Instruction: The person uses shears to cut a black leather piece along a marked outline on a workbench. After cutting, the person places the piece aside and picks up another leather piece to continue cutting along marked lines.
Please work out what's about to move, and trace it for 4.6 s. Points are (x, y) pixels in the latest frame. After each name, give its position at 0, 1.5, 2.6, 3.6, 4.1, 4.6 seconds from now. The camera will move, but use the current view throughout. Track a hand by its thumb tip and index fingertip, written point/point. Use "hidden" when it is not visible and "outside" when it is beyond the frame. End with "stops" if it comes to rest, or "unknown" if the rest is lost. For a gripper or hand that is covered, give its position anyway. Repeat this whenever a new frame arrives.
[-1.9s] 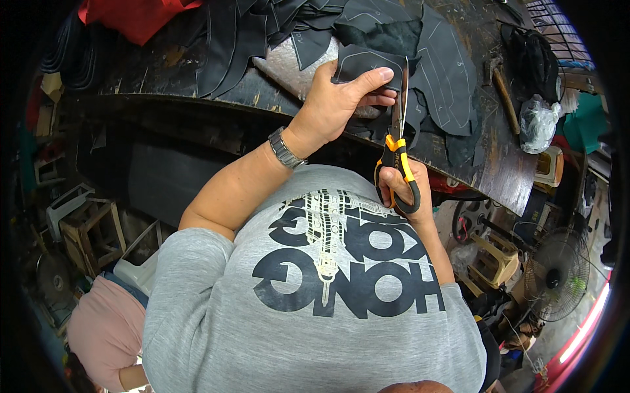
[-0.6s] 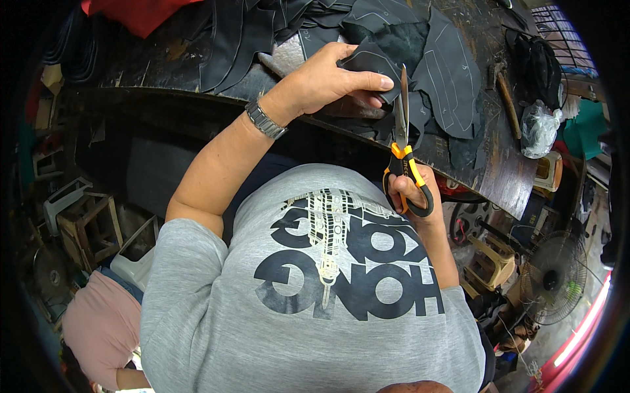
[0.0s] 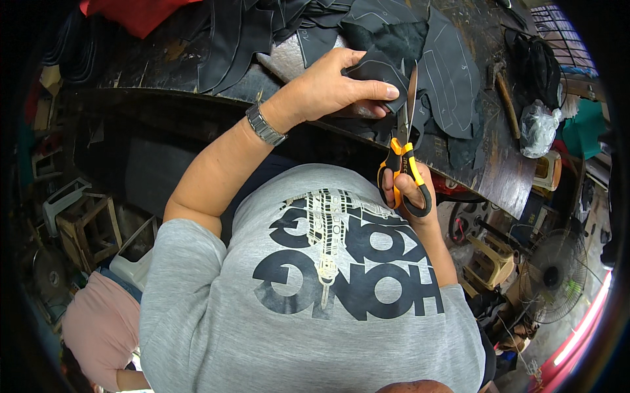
small black leather piece with marked outline: (379, 76) (390, 77) (386, 78) (388, 94) (386, 96) (384, 97)
left hand: (390, 98)/(384, 87) (398, 101)/(402, 76) (391, 101)/(396, 74) (385, 106)/(395, 93) (380, 108)/(389, 99) (380, 112)/(389, 104)
right hand: (395, 179)/(388, 179) (392, 170)/(388, 173) (379, 177)/(389, 184) (391, 180)/(388, 179) (395, 189)/(388, 186) (382, 183)/(383, 179)

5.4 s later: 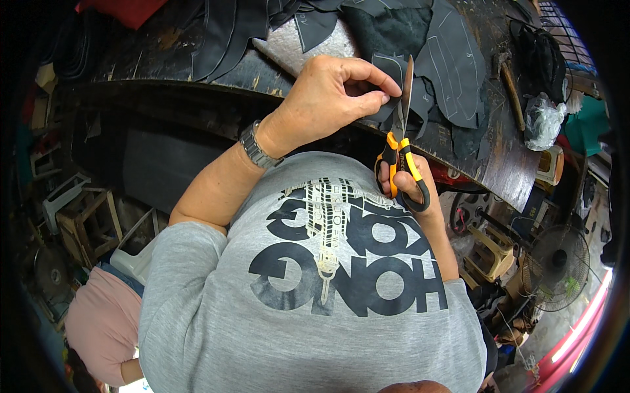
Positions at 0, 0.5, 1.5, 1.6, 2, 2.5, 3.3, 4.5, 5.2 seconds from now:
yellow and black shears: (401, 138) (391, 143) (397, 128) (397, 129) (397, 128) (398, 130) (402, 121) (410, 120) (409, 131)
small black leather piece with marked outline: (387, 84) (368, 61) (374, 74) (375, 75) (376, 75) (374, 75) (385, 80) (391, 84) (382, 82)
left hand: (381, 98)/(392, 91) (373, 76)/(379, 58) (378, 90)/(384, 75) (380, 91)/(386, 75) (380, 90)/(388, 76) (379, 88)/(387, 74) (382, 91)/(391, 70) (385, 96)/(402, 73) (367, 86)/(393, 73)
right hand: (393, 178)/(384, 174) (387, 188)/(384, 183) (384, 169)/(384, 166) (388, 171)/(384, 169) (384, 169)/(386, 168) (374, 166)/(386, 168) (387, 153)/(384, 158) (399, 155)/(391, 157) (396, 166)/(399, 172)

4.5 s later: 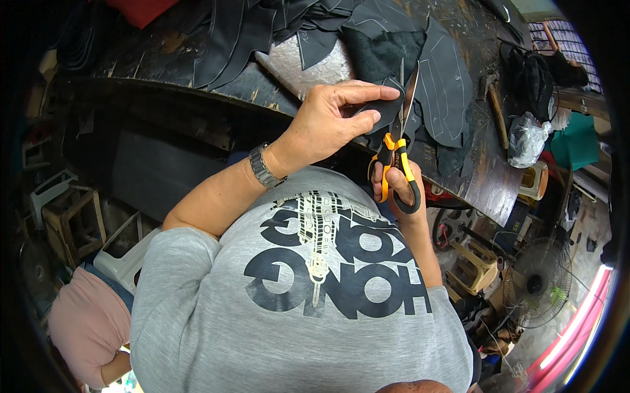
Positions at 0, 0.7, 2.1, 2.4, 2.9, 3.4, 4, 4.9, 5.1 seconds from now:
yellow and black shears: (398, 139) (396, 149) (404, 150) (467, 140) (463, 131) (494, 156) (484, 153) (397, 168) (393, 166)
small black leather piece with marked outline: (383, 105) (374, 102) (365, 104) (330, 33) outside hidden hidden hidden hidden
large black leather sheet with marked outlines: (443, 84) (443, 84) (443, 84) (443, 84) (443, 84) (443, 84) (411, 67) (395, 54) (396, 56)
left hand: (377, 116)/(394, 95) (360, 105)/(384, 94) (355, 110)/(377, 103) (338, 45)/(352, 23) outside (403, 91)/(402, 69) (391, 54)/(376, 8) (382, 89)/(381, 43) (380, 81)/(373, 39)
right hand: (386, 171)/(378, 173) (383, 182)/(385, 187) (389, 177)/(394, 184) (440, 140)/(442, 141) (437, 130)/(442, 135) (485, 159)/(466, 150) (467, 152)/(456, 146) (395, 196)/(382, 205) (380, 191)/(379, 197)

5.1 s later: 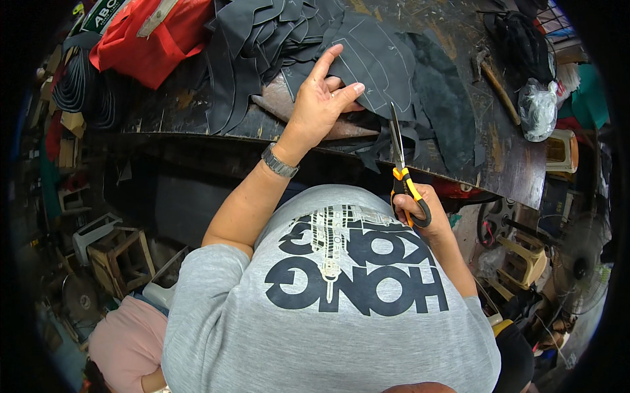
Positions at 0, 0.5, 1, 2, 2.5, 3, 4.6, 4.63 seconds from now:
yellow and black shears: (402, 170) (395, 166) (391, 165) (391, 169) (392, 159) (390, 162) (393, 171) (393, 171)
large black leather sheet with marked outlines: (372, 65) (369, 70) (372, 74) (375, 79) (377, 86) (378, 88) (384, 104) (383, 104)
left hand: (363, 93)/(349, 55) (372, 107)/(363, 63) (374, 118)/(366, 69) (373, 117)/(365, 67) (379, 131)/(372, 74) (369, 111)/(361, 66) (371, 131)/(364, 83) (371, 131)/(364, 83)
right hand: (393, 196)/(395, 203) (388, 196)/(385, 198) (388, 193)/(380, 198) (376, 199)/(384, 204) (384, 186)/(384, 196) (380, 189)/(384, 198) (372, 181)/(380, 199) (372, 180)/(380, 199)

